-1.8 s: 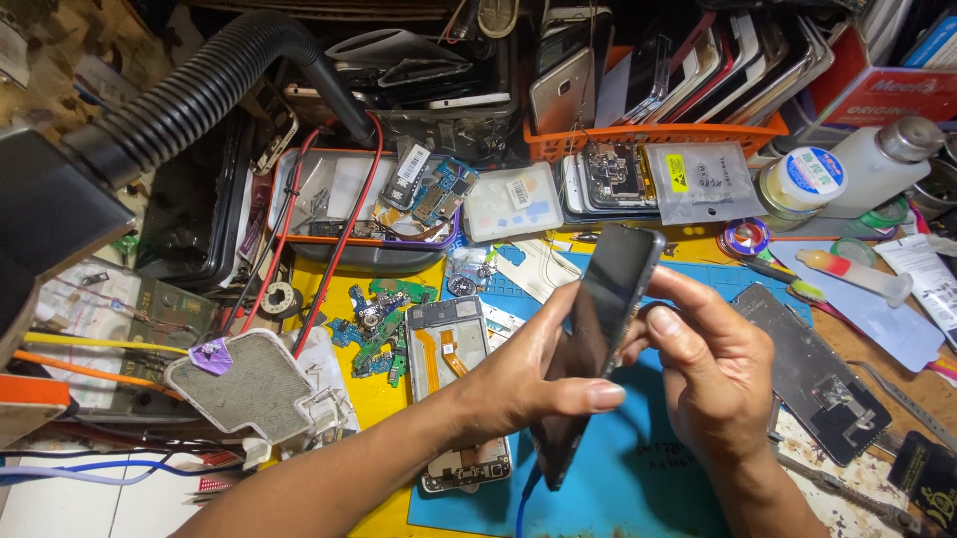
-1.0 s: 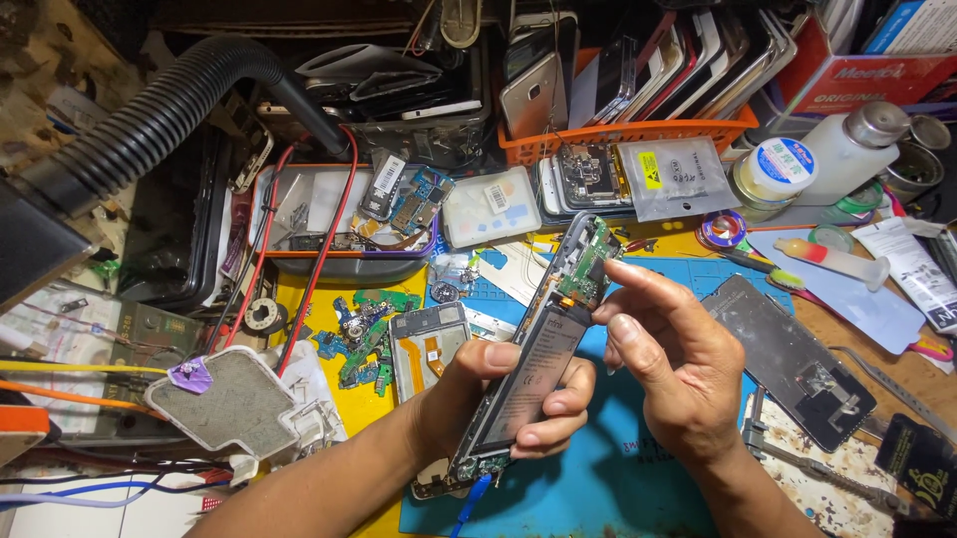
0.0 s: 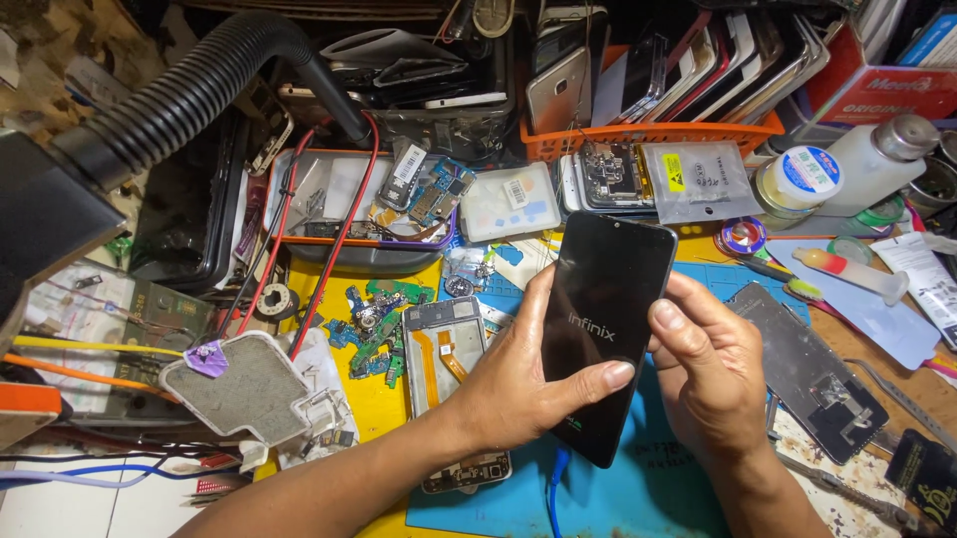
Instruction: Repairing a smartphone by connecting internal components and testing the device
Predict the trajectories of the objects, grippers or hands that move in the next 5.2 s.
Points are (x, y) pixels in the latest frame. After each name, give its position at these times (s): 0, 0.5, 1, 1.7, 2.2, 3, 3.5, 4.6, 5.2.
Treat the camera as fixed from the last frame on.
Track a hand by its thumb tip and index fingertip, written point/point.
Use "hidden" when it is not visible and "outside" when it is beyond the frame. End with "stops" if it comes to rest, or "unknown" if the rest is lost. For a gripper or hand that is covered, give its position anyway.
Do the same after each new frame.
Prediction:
left hand: (621, 370)/(577, 262) (608, 354)/(575, 262) (611, 357)/(575, 264) (624, 377)/(575, 270) stops

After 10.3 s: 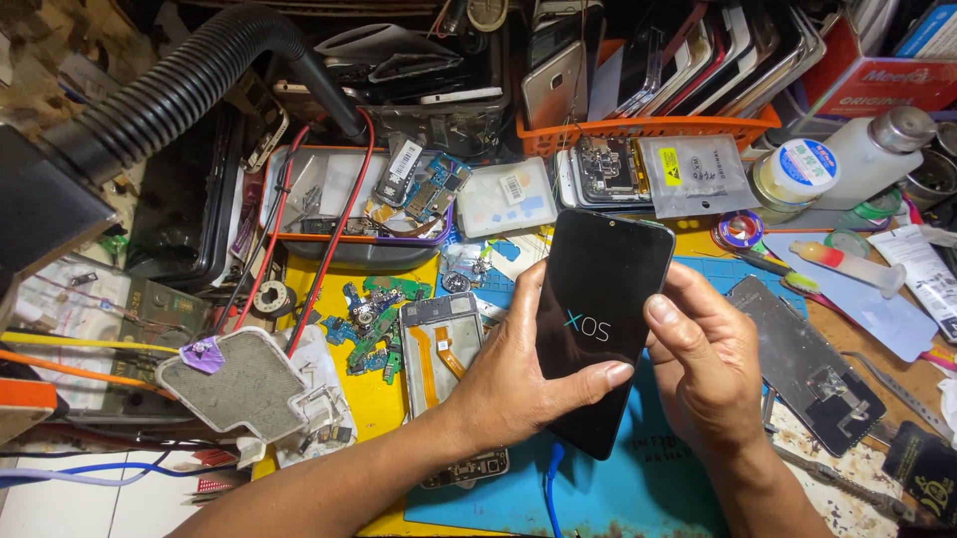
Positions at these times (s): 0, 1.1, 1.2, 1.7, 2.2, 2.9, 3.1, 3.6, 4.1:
black Infinix smartphone with exposed back: (601, 330) (599, 330) (599, 330) (583, 323) (575, 349) (552, 348) (546, 345) (476, 297) (563, 327)
blue charging cable: (549, 492) (547, 492) (547, 492) (544, 491) (545, 498) (522, 496) (541, 492) (576, 475) (636, 536)
left hand: (619, 372)/(567, 254) (608, 360)/(562, 250) (608, 360)/(562, 249) (599, 344)/(556, 239) (604, 369)/(602, 284) (535, 287)/(622, 288) (534, 292)/(594, 267) (426, 253)/(491, 221) (538, 303)/(570, 245)
right hand: (655, 306)/(631, 256) (653, 304)/(630, 248) (654, 304)/(630, 248) (647, 318)/(622, 259) (616, 345)/(604, 291) (582, 338)/(583, 281) (578, 344)/(579, 285) (549, 416)/(552, 397) (635, 431)/(625, 418)

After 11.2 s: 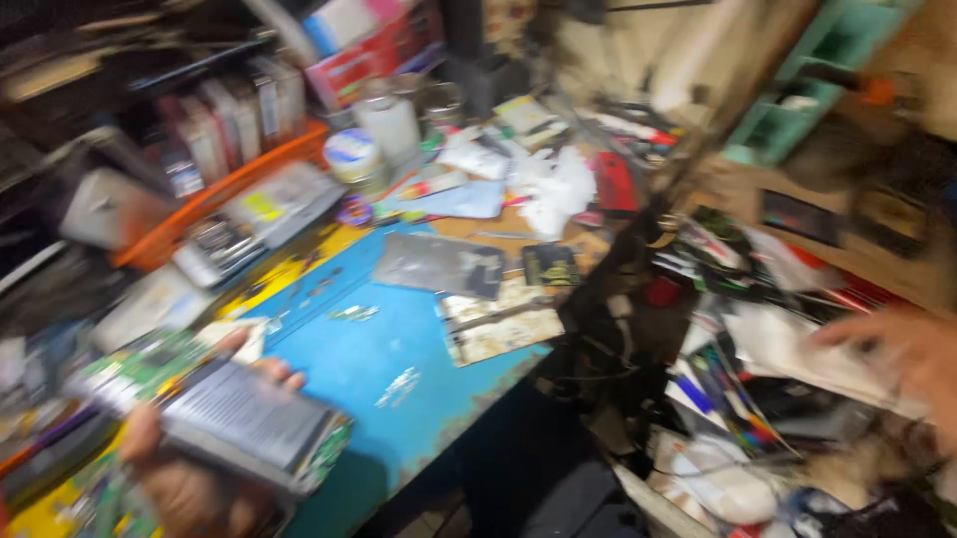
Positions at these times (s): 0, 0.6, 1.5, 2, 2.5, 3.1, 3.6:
black Infinix smartphone with exposed back: (217, 411) (196, 379) (165, 410) (159, 412) (182, 414) (190, 359) (254, 347)
black charging cable: hidden (336, 412) (348, 427) (341, 431) (390, 475) (340, 436) (340, 454)
left hand: (140, 407)/(239, 336) (95, 371)/(206, 308) (67, 417)/(172, 326) (79, 426)/(169, 332) (111, 425)/(196, 334) (157, 369)/(198, 336) (186, 350)/(214, 331)
right hand: (809, 378)/(783, 403) (338, 433)/(332, 404) (350, 437)/(343, 422) (346, 438)/(335, 425) (348, 446)/(342, 427) (232, 397)/(158, 335) (246, 323)/(224, 307)

